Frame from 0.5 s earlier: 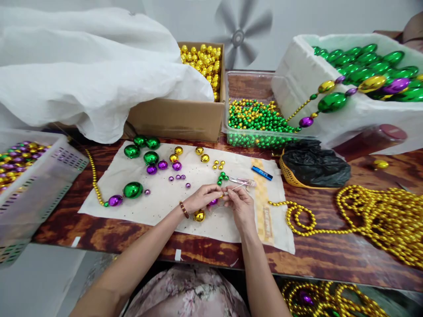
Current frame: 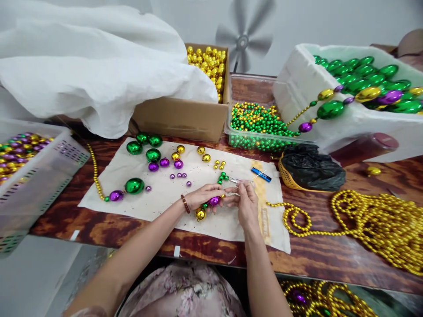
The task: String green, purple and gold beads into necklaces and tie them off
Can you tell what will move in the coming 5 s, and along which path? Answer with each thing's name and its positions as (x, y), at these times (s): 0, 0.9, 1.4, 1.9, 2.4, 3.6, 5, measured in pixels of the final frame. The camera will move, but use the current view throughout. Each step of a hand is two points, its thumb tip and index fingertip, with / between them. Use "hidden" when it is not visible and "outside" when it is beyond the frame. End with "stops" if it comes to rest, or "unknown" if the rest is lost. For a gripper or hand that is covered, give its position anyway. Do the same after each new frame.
necklace strand of gold, green and purple beads: (206, 207) (184, 214) (173, 209) (163, 203) (153, 198) stops
long beading needle with thread: (233, 194) hidden hidden hidden hidden hidden (230, 180)
large green bead: (153, 155) (153, 155) (153, 155) (153, 155) (153, 155) (153, 155) (213, 204)
small gold bead: (223, 195) hidden hidden (176, 195) hidden (175, 195) (175, 195)
left hand: (228, 192)/(223, 197) (216, 204)/(210, 207) (178, 197)/(176, 200) (177, 197)/(178, 195) (260, 167)/(266, 142) (160, 177)/(164, 177) (219, 215)/(215, 189)

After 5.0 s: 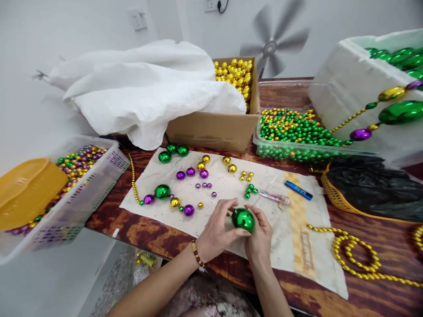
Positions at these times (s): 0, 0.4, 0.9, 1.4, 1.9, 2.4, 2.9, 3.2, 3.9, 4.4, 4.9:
long beading needle with thread: (262, 195) (256, 190) (276, 190) (258, 189) (243, 188) (216, 202) (216, 203) (216, 203) (218, 204) (224, 180) (238, 222)
large green bead: (243, 220) (240, 216) (241, 225) (246, 219) (229, 199) (206, 168) (209, 172) (210, 173) (218, 185) (226, 196) (234, 208)
small gold bead: (242, 178) (242, 178) (242, 178) (242, 178) (242, 178) (242, 178) (242, 178) (242, 178) (242, 178) (242, 178) (233, 176)
left hand: (251, 234)/(245, 204) (244, 225)/(240, 204) (236, 209)/(241, 213) (242, 229)/(243, 208) (226, 208)/(230, 191) (203, 175)/(200, 157) (205, 177)/(203, 160) (206, 178)/(204, 162) (214, 194)/(213, 175) (222, 201)/(221, 179) (242, 180)/(245, 178)
right hand: (248, 211)/(247, 209) (244, 210)/(242, 206) (252, 209)/(248, 207) (250, 206)/(250, 206) (236, 205)/(233, 203) (222, 216)/(217, 218) (220, 217)/(217, 219) (220, 217)/(217, 219) (220, 212)/(216, 216) (224, 209)/(219, 213) (235, 219)/(229, 223)

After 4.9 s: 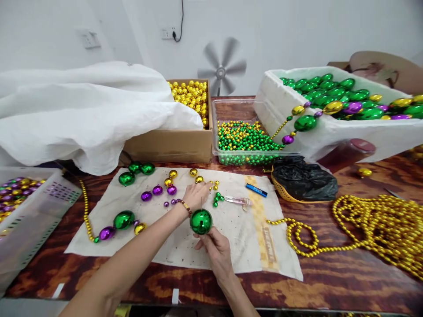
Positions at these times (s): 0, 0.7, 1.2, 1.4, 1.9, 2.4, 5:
long beading needle with thread: (206, 236) (186, 203) (186, 209) (190, 207) (204, 212) (238, 215) hidden
large green bead: (201, 222) (194, 223) (191, 227) (193, 226) (191, 235) (202, 254) hidden
small gold bead: (198, 189) (180, 190) (178, 193) (180, 195) hidden hidden hidden
left hand: (208, 191)/(212, 188) (177, 189)/(182, 187) (174, 193)/(175, 191) (177, 197)/(178, 189) (204, 212)/(209, 215) (221, 233)/(220, 240) (197, 236)/(194, 235)
right hand: (202, 233)/(196, 239) (202, 239)/(197, 244) (200, 244)/(198, 246) (201, 242)/(201, 241) (216, 232)/(218, 227) (223, 225)/(226, 221) unknown

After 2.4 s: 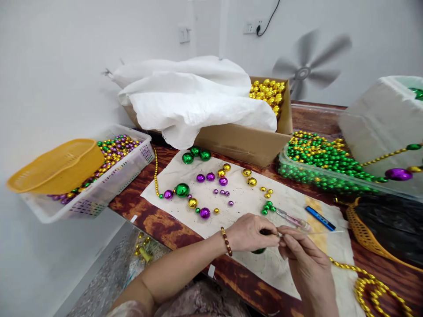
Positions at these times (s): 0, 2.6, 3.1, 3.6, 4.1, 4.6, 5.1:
long beading needle with thread: (311, 232) hidden hidden outside (397, 202) (328, 190) (269, 216)
large green bead: (258, 249) hidden hidden (220, 221) stops
left hand: (277, 240)/(274, 247) (240, 231)/(236, 229) (235, 237)/(238, 230) (186, 212)/(188, 204) (196, 211)/(204, 205) (202, 221)/(212, 216) (221, 232)/(231, 225)

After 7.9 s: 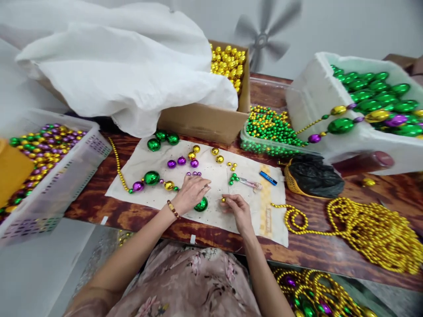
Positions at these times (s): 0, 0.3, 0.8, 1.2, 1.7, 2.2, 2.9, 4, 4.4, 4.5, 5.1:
long beading needle with thread: (228, 182) (229, 181) (225, 184) (223, 199) (222, 201) (222, 202) (220, 199) (292, 152) (333, 164) (249, 183) (213, 194)
small gold bead: (223, 200) (222, 195) (214, 188) (210, 183) (209, 182) (209, 182) (224, 195) stops
left hand: (209, 188)/(212, 186) (221, 199)/(222, 196) (220, 189)/(218, 188) (216, 181)/(213, 183) (215, 180)/(212, 182) (215, 181)/(212, 182) (220, 188)/(218, 187) (204, 184)/(209, 184) (210, 179)/(210, 178) (211, 175)/(211, 173) (204, 171)/(207, 166)
right hand: (227, 198)/(227, 200) (227, 198)/(226, 201) (230, 200)/(228, 203) (233, 211)/(229, 213) (235, 214)/(230, 214) (235, 215)/(230, 215) (228, 209)/(224, 210) (269, 163)/(264, 162) (288, 196)/(274, 190) (250, 203)/(242, 201) (223, 212)/(215, 213)

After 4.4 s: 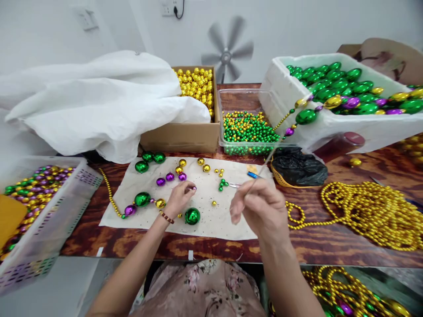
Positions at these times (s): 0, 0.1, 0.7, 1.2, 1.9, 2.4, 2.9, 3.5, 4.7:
long beading needle with thread: (268, 159) (220, 189) (200, 205) (198, 202) (199, 194) (202, 193) (207, 189) (201, 197) (197, 185)
small purple bead: (194, 188) (193, 186) (185, 184) (187, 185) (204, 208) (204, 212) (207, 205) hidden hidden
medium gold bead: (179, 170) (179, 170) (179, 170) (179, 170) (177, 168) (175, 167) (184, 184) (178, 183) (189, 189)
left hand: (195, 190)/(196, 190) (193, 186)/(194, 184) (184, 184)/(188, 179) (188, 187)/(189, 178) (179, 171)/(177, 167) (179, 170)/(176, 164) (183, 180)/(182, 175) (177, 179)/(179, 176) (191, 193)/(187, 182)
right hand: (240, 195)/(232, 191) (223, 208)/(217, 206) (211, 221)/(205, 223) (207, 216)/(204, 220) (205, 214)/(205, 216) (205, 215)/(201, 209) (205, 207)/(203, 205) (203, 203)/(199, 205) (200, 194)/(199, 193)

